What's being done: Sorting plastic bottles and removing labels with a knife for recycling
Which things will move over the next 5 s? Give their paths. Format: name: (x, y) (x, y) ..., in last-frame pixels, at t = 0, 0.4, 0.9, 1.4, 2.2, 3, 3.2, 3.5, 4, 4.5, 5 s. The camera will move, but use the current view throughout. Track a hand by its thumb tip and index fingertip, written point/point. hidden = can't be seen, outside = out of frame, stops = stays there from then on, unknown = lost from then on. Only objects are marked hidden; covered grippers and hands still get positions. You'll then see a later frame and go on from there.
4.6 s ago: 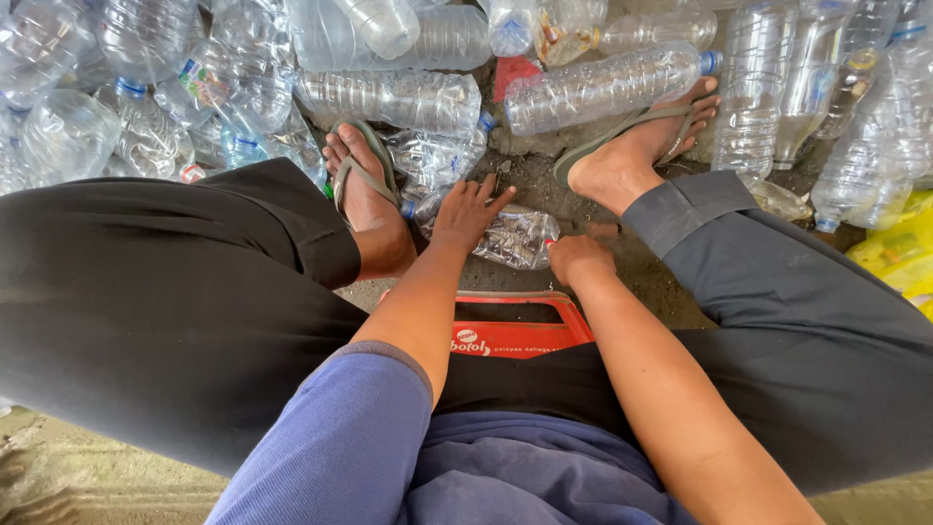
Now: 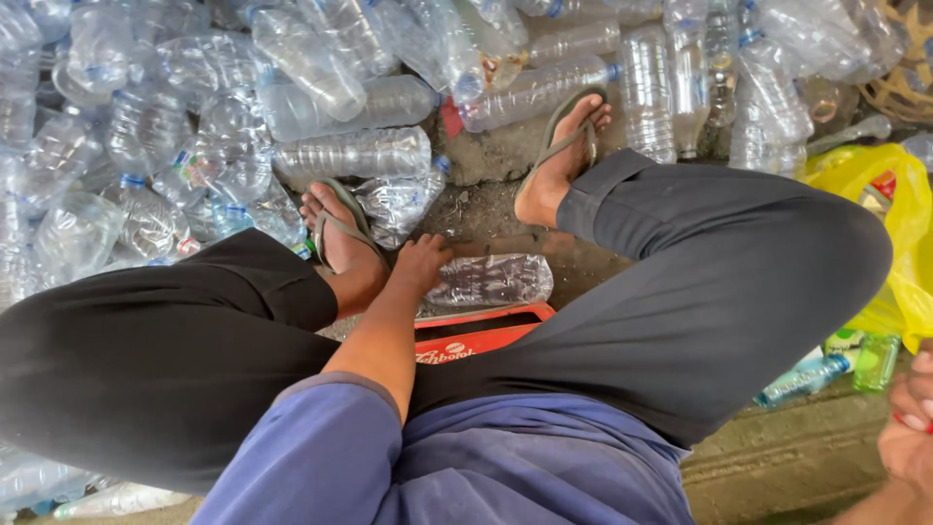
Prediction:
red-handled knife: (915, 423) (912, 289) (853, 252) outside (913, 91) (552, 173) (521, 201) (500, 254) (477, 259) (462, 253) (464, 261)
large crumpled clear plastic bottle: (484, 283) (493, 197) (604, 247) outside hidden hidden hidden hidden hidden hidden hidden
small clear bottle with blue cap: (774, 90) (774, 90) (774, 90) (774, 90) (838, 52) (502, 222) (451, 253) (448, 262) (448, 255) (446, 255) (443, 261)
left hand: (437, 281)/(448, 252) (431, 197)/(428, 164) (505, 215)/(520, 187) (407, 80)/(412, 32) (417, 74)/(409, 50) (482, 259)/(480, 199) (442, 285)/(438, 233) (429, 283)/(437, 237) (419, 270)/(434, 234) (416, 268)/(430, 236) (406, 282)/(415, 240)
right hand: outside/(931, 362) (842, 281)/(832, 260) (748, 296)/(813, 287) outside (862, 77)/(869, 111) (510, 219)/(551, 204) (519, 217)/(553, 209) (505, 255)/(526, 265) (482, 264)/(501, 270) (467, 260)/(491, 269) (476, 265)/(494, 271)

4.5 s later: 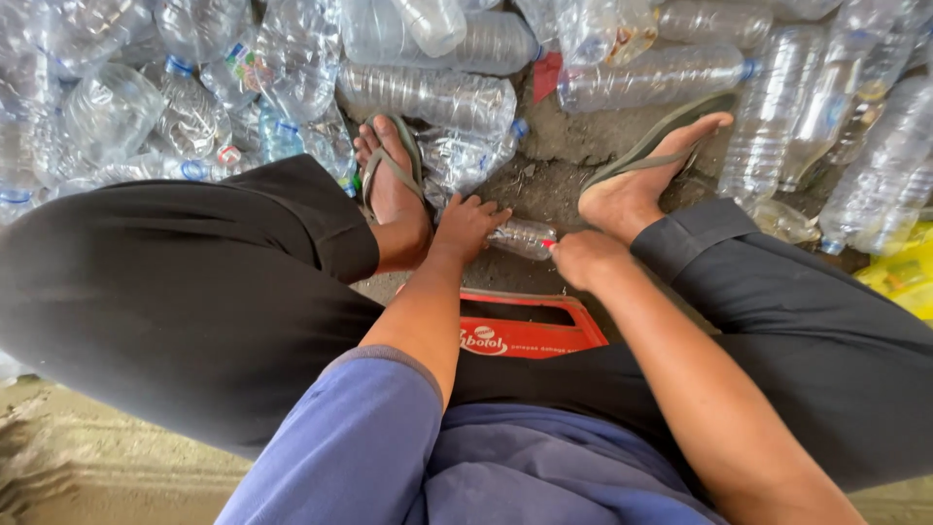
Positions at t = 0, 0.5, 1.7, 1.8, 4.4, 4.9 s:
red-handled knife: (548, 244) (546, 252) (569, 228) (569, 235) hidden hidden
left hand: (483, 245)/(505, 215) (471, 257)/(491, 216) (470, 247)/(481, 214) (469, 250)/(484, 214) (475, 233)/(479, 221) (498, 252)/(504, 227)
right hand: (555, 253)/(572, 267) (560, 260)/(572, 269) (577, 227)/(595, 255) (576, 233)/(594, 260) unknown

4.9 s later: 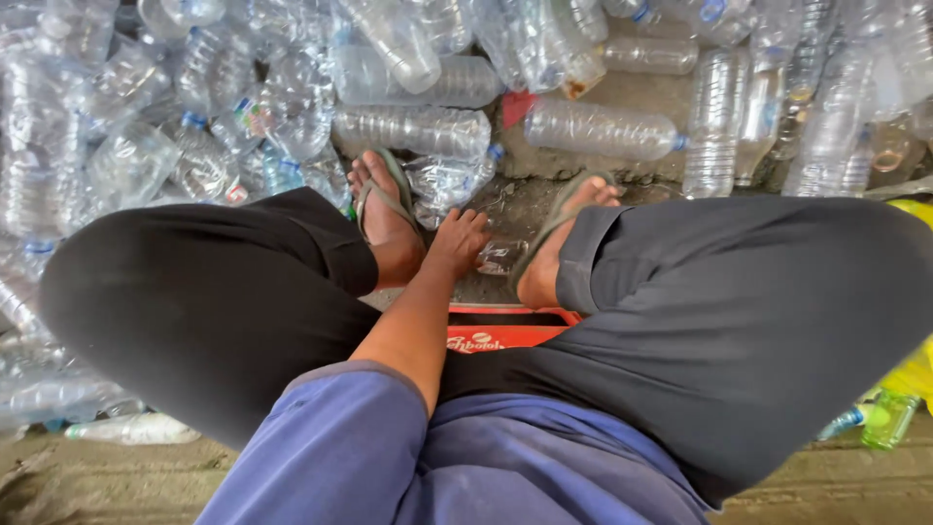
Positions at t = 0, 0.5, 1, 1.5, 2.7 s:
red-handled knife: hidden hidden outside outside (807, 307)
small clear bottle with blue cap: (496, 257) (520, 250) (650, 218) (742, 307) hidden
left hand: (477, 264)/(480, 239) (498, 253)/(494, 238) (562, 199)/(568, 171) (654, 359)/(677, 180) (624, 309)/(619, 294)

